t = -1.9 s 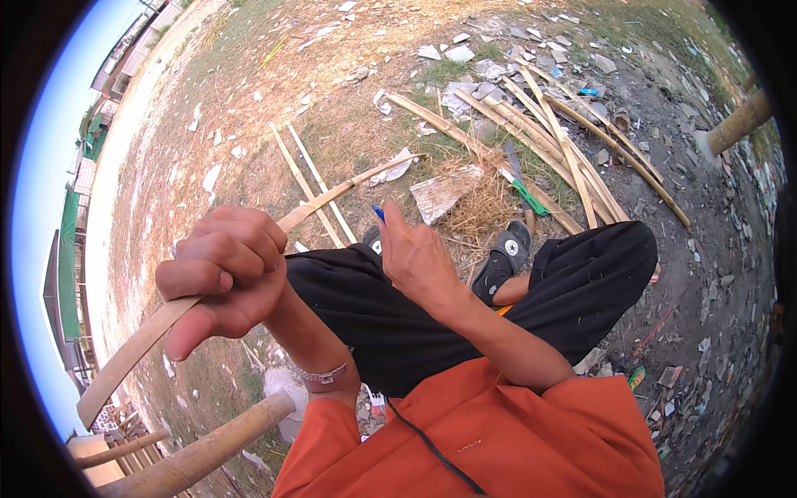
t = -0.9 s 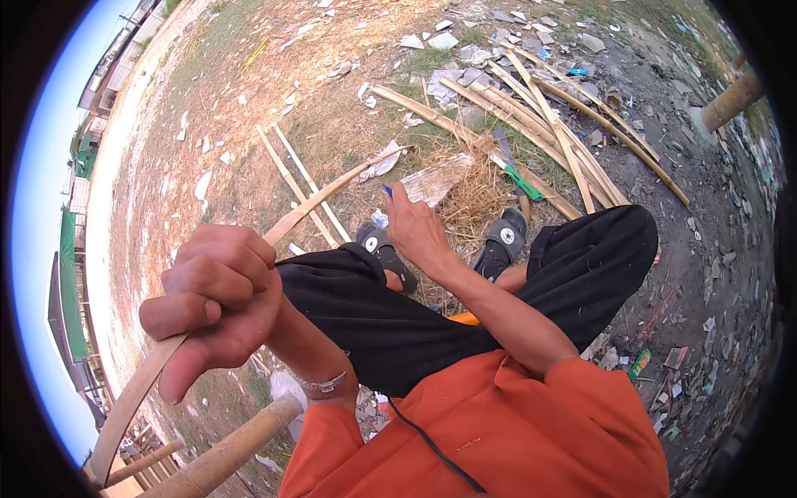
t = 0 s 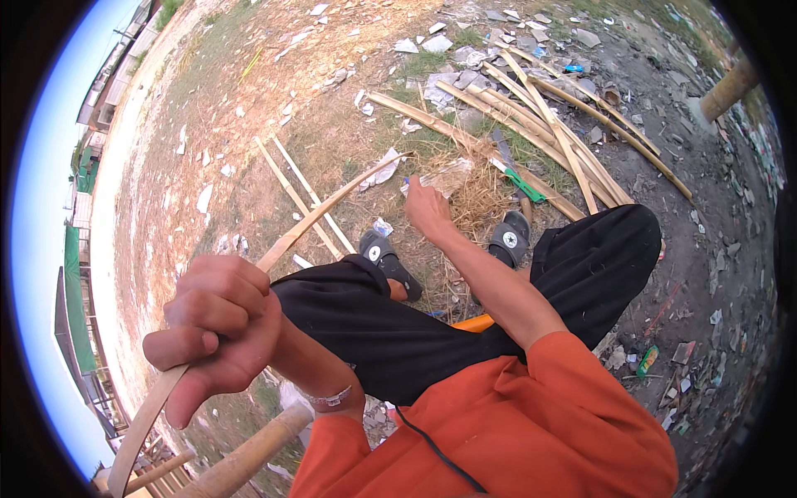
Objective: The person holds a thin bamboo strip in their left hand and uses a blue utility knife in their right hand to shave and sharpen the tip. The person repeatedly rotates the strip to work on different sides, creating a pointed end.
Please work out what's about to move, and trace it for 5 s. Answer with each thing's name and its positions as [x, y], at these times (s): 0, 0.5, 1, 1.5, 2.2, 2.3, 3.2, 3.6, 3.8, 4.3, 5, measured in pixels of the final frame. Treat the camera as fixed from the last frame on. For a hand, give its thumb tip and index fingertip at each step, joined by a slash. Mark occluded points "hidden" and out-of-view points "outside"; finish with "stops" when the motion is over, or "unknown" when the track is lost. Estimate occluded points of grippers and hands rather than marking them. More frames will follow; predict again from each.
thin bamboo strip: [283, 244] [285, 245] [255, 268] [263, 264] [267, 261] [272, 265] [274, 244] [281, 246] [284, 247] [253, 257] [278, 258]
blue utility knife: [407, 183] [405, 178] [349, 225] [353, 217] [374, 192] [370, 199] [374, 199] [385, 197] [383, 197] [366, 192] [356, 223]
left hand: [181, 425]/[208, 347] [176, 408]/[201, 323] [145, 372]/[177, 299] [151, 377]/[182, 303] [154, 387]/[183, 305] [156, 390]/[178, 309] [151, 395]/[174, 315] [162, 405]/[185, 319] [163, 405]/[198, 321] [142, 374]/[165, 299] [194, 431]/[219, 348]
right hand: [414, 195]/[416, 188] [402, 185]/[405, 185] [352, 247]/[360, 229] [365, 242]/[365, 226] [389, 211]/[390, 202] [388, 212]/[388, 203] [381, 209]/[388, 204] [389, 210]/[397, 206] [386, 204]/[394, 200] [385, 207]/[387, 199] [355, 235]/[365, 229]

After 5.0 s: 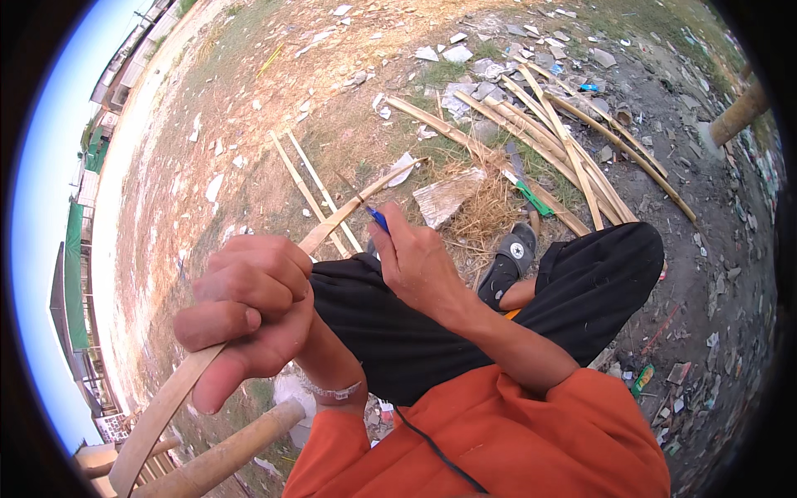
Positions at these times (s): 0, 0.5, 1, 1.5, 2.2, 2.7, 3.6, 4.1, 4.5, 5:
thin bamboo strip: [318, 234] [333, 232] [317, 232] [329, 234] [310, 238] [328, 225] [301, 234] [299, 228] [322, 216] [299, 231]
blue utility knife: [379, 218] [403, 212] [403, 199] [408, 187] [479, 227] [419, 176] [418, 181] [459, 190] [433, 184] [400, 177]
left hand: [205, 407]/[246, 320] [220, 423]/[261, 331] [188, 392]/[231, 314] [213, 416]/[251, 326] [194, 390]/[235, 309] [195, 385]/[234, 296] [168, 360]/[213, 283] [161, 365]/[207, 285] [174, 374]/[216, 283] [166, 380]/[196, 291]
right hand: [377, 229]/[386, 224] [401, 229]/[409, 225] [406, 211]/[413, 208] [414, 199]/[421, 195] [477, 224]/[485, 223] [417, 188]/[425, 185] [415, 184]/[421, 183] [449, 195]/[457, 195] [435, 213]/[449, 210] [407, 193]/[412, 188]

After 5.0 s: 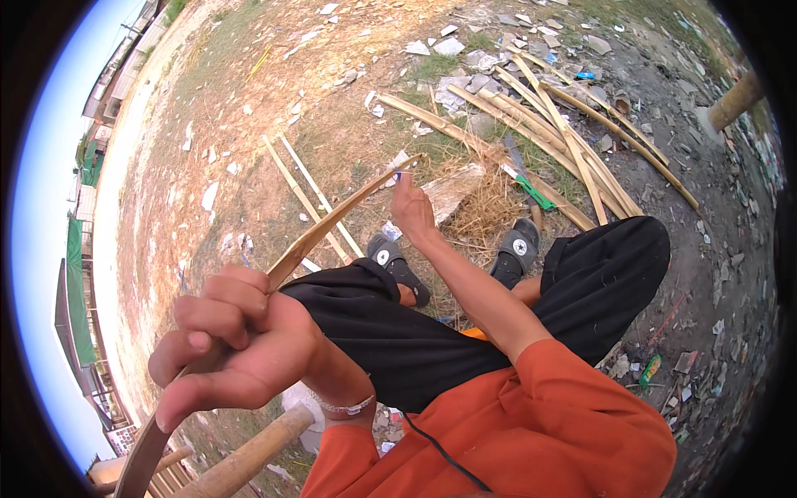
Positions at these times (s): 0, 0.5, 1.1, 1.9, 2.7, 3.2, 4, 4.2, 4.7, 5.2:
thin bamboo strip: [291, 258] [273, 252] [286, 267] [297, 271] [319, 261] [311, 252] [300, 276] [303, 276] [312, 272] [324, 265]
blue utility knife: [398, 177] [432, 161] [364, 248] [393, 225] [425, 193] [467, 200] [369, 261] [379, 247] [408, 212] [427, 192]
left hand: [170, 421]/[188, 332] [154, 402]/[191, 333] [196, 443]/[223, 363] [204, 450]/[232, 368] [214, 456]/[247, 372] [198, 446]/[231, 365] [208, 450]/[237, 369] [212, 454]/[240, 374] [217, 458]/[247, 374] [226, 465]/[254, 378]
right hand: [407, 193]/[412, 188] [429, 171]/[434, 176] [371, 263]/[382, 253] [390, 244]/[401, 237] [429, 210]/[432, 204] [465, 206]/[472, 204] [373, 269]/[383, 260] [381, 257]/[389, 247] [406, 222]/[416, 217] [422, 199]/[430, 198]

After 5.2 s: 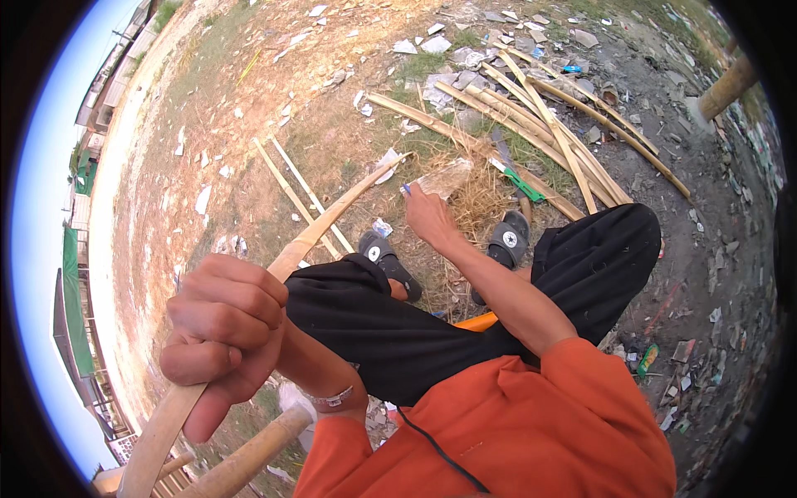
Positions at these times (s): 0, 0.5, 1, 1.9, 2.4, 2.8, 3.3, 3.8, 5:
thin bamboo strip: [294, 253] [278, 244] [256, 254] [263, 255] [268, 256] [275, 252] [277, 251] [275, 241] [243, 263]
blue utility knife: [407, 189] [435, 193] [323, 250] [355, 231] [344, 221] [384, 200] [379, 194] [390, 179] [408, 182]
left hand: [207, 445]/[233, 361] [180, 423]/[212, 343] [162, 399]/[181, 320] unknown
right hand: [403, 197]/[411, 195] [433, 199]/[438, 197] [328, 269]/[337, 254] [353, 249]/[363, 239] [354, 229]/[365, 222] [382, 211]/[391, 207] [387, 203]/[395, 201] [398, 192]/[402, 190] [404, 188]/[412, 187]

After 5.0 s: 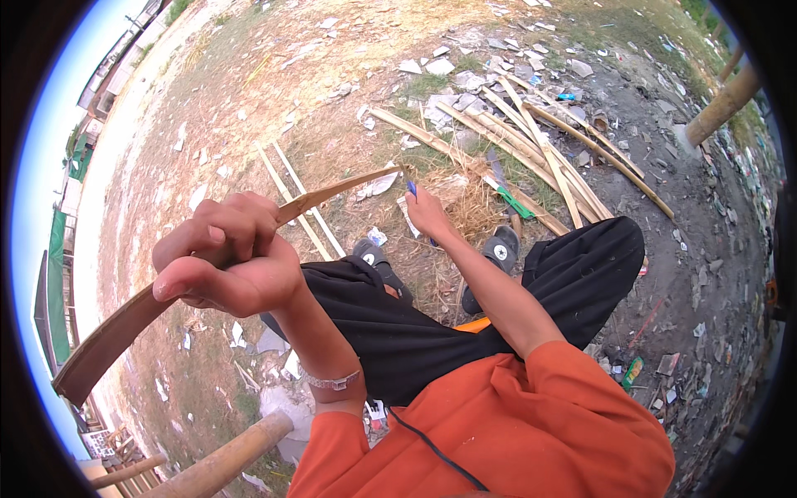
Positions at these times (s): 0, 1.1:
thin bamboo strip: [294, 208] [340, 163]
blue utility knife: [412, 189] [383, 204]
left hand: [158, 297]/[208, 228] [174, 267]/[207, 175]
right hand: [409, 194]/[416, 195] [378, 221]/[386, 216]

